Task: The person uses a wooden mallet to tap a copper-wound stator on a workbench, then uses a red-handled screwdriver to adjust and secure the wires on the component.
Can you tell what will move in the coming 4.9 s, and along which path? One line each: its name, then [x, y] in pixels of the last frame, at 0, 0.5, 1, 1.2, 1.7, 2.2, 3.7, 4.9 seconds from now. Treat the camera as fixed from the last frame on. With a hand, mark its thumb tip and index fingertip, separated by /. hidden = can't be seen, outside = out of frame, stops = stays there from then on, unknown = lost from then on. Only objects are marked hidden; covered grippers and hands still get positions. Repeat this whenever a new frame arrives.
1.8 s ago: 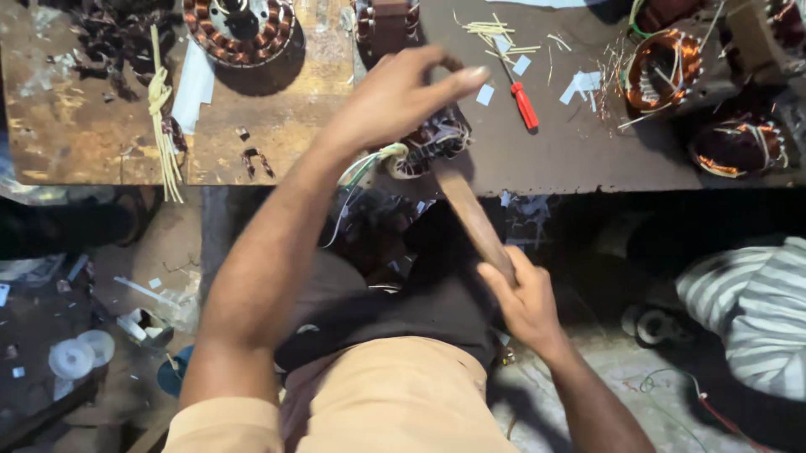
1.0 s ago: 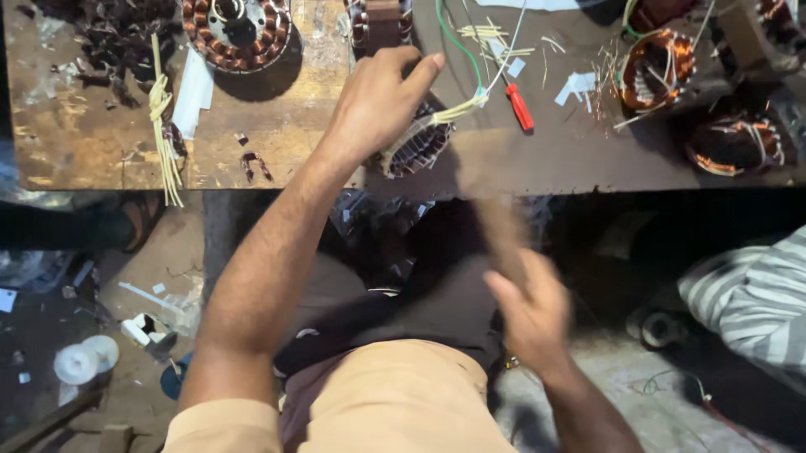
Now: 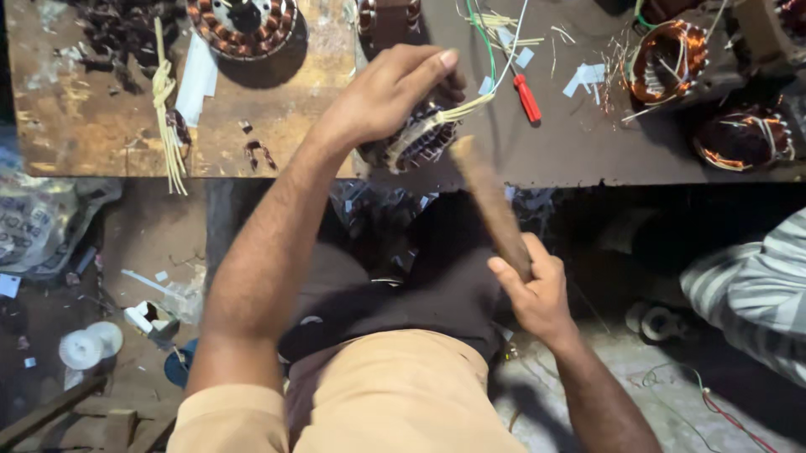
wooden stick mallet: [495, 211] [530, 211] [573, 204] [647, 398] [493, 219] [580, 238] [561, 230] [572, 230]
copper-wound stator with lead wires: [413, 128] [426, 145] [442, 123] [445, 125] [447, 133] [442, 129] [434, 138] [437, 125]
left hand: [448, 57]/[448, 82] [475, 136]/[428, 26] [504, 86]/[431, 6] [521, 67]/[442, 5] [504, 68]/[439, 14] [459, 113]/[441, 13] [475, 96]/[458, 47] [474, 39]/[448, 69]
right hand: [490, 256]/[500, 250] [517, 270]/[513, 251] [522, 280]/[528, 260] [509, 285]/[523, 268] [491, 281]/[500, 264] [534, 284]/[538, 256] [532, 281]/[538, 262] [501, 280]/[512, 260]

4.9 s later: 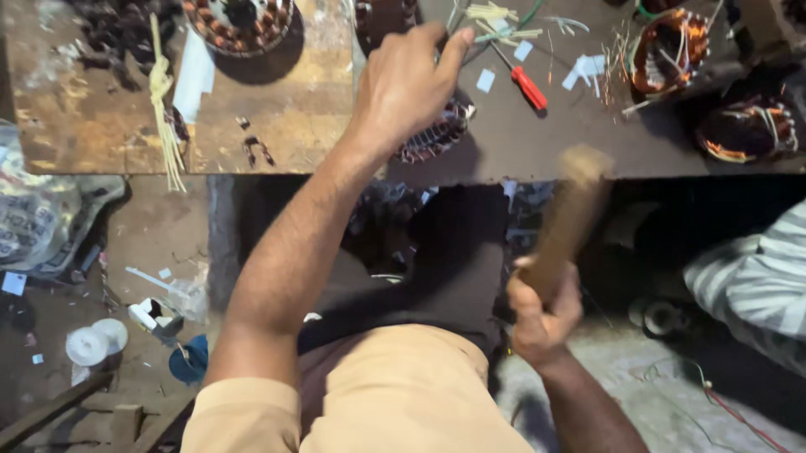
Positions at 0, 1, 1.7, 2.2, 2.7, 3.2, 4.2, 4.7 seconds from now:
wooden stick mallet: [564, 226] [542, 94] stops
copper-wound stator with lead wires: [428, 123] [400, 140] [402, 143] [399, 143] [387, 134] stops
left hand: [463, 37]/[439, 68] [361, 66]/[385, 94] [365, 73]/[386, 96] [364, 72]/[382, 93] [416, 160]/[418, 141] [419, 170]/[422, 154] [425, 173]/[428, 166] [424, 175]/[425, 169]
right hand: [495, 277]/[506, 257] [489, 159]/[502, 137] [464, 175]/[469, 172] [440, 175]/[441, 172] [459, 159]/[451, 163] [438, 163]/[437, 160] [442, 180]/[447, 173] [441, 180]/[447, 171]

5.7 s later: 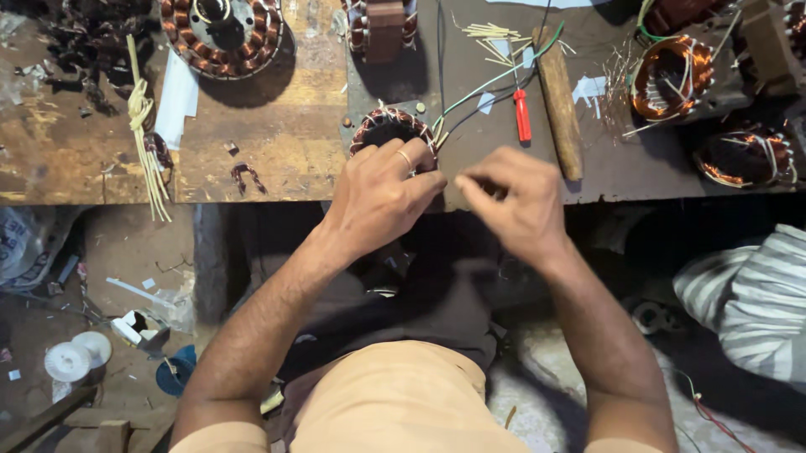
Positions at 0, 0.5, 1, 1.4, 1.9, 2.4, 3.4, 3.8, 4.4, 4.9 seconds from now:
left hand: [435, 191]/[439, 183] [437, 192]/[439, 186] [435, 191]/[438, 186] [433, 191]/[438, 178] [433, 192]/[439, 183] [434, 191]/[438, 186] [434, 194]/[442, 170] [371, 121]/[341, 92] [416, 185]/[413, 167] [416, 193]/[414, 178]
right hand: [455, 194]/[460, 184] [454, 194]/[461, 188] [455, 202]/[458, 195] [487, 189]/[493, 170] [457, 194]/[462, 186] [452, 197]/[461, 191] [459, 210]/[466, 198] [433, 190]/[440, 175] [439, 179]/[443, 170] [431, 180]/[435, 167]

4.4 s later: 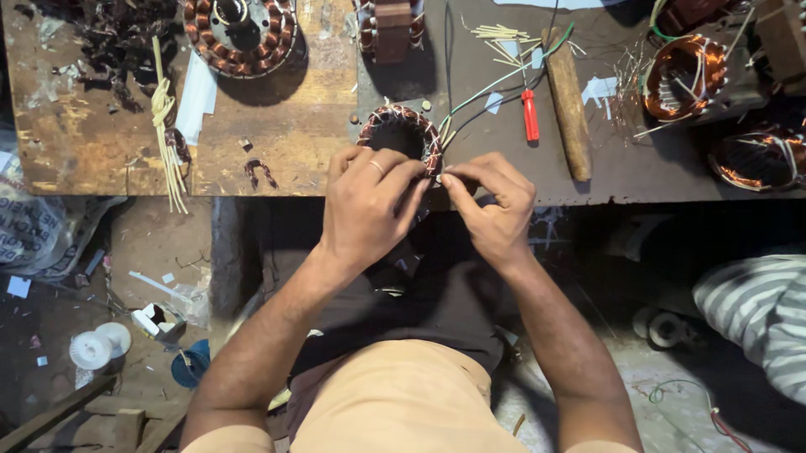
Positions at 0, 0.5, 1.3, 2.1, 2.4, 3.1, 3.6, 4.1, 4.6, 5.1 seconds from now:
left hand: [423, 182]/[420, 165] [423, 191]/[422, 175] [422, 194]/[423, 179] [420, 197]/[428, 184] [419, 198]/[428, 182] [422, 195]/[421, 182] [423, 194]/[419, 185] [421, 196]/[427, 186] [421, 196]/[425, 185] [428, 188]/[422, 179]
right hand: [447, 178]/[451, 168] [439, 178]/[443, 165] [450, 183]/[436, 167] [450, 180]/[438, 166] [452, 187]/[437, 173] [443, 184]/[429, 165] [441, 188]/[431, 176] [441, 184]/[432, 165] stops

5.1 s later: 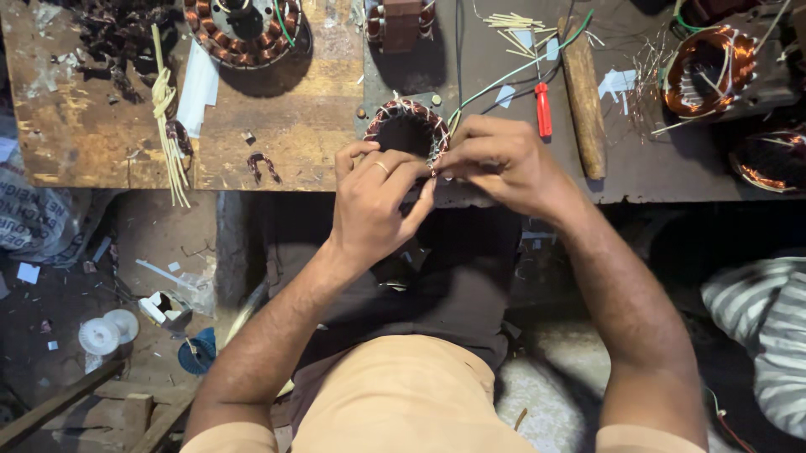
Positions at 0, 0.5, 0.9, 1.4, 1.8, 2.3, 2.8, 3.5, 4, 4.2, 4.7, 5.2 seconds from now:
copper-wound stator with lead wires: [407, 140] [404, 141] [405, 141] [406, 141] [406, 141] [405, 139] [404, 142] [406, 137] [408, 139] [405, 136] [402, 153] [406, 193]
left hand: [431, 181]/[425, 172] [431, 187]/[427, 181] [431, 187]/[431, 177] [435, 184]/[428, 179] [433, 180]/[427, 177] [433, 178]/[423, 176] [434, 180]/[428, 176] [428, 192]/[433, 163] [430, 207]/[434, 143] [445, 197]/[453, 119] [373, 126]/[354, 69] [392, 183]/[385, 128]
right hand: [454, 176]/[438, 163] [450, 176]/[439, 163] [447, 174]/[438, 159] [443, 171]/[446, 159] [452, 169]/[445, 155] [450, 170]/[446, 155] [448, 170]/[444, 158] [463, 155]/[452, 145] [506, 159]/[496, 149] [509, 155]/[505, 141] [502, 157]/[509, 149] [521, 206]/[528, 192]

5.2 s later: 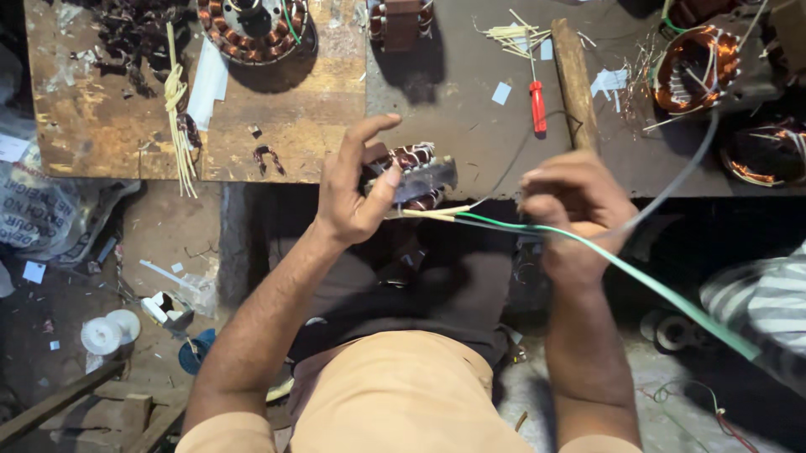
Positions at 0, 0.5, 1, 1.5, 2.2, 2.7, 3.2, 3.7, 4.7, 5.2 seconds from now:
copper-wound stator with lead wires: [408, 179] [415, 185] [408, 150] [407, 149] [405, 148] [406, 151] [406, 152] [405, 149] [400, 150] [399, 152]
left hand: [395, 170]/[388, 117] [430, 207]/[411, 142] [450, 199]/[450, 156] [450, 185]/[450, 174] [441, 189]/[453, 172] [442, 188]/[452, 173] stops
right hand: [515, 186]/[522, 174] [462, 185]/[466, 172] [485, 195]/[490, 187] [476, 197]/[483, 179] [466, 192]/[474, 185] [466, 191]/[472, 181] [465, 198]/[472, 190] [464, 197]/[474, 192] [497, 183]/[501, 170] [465, 198]/[471, 189]

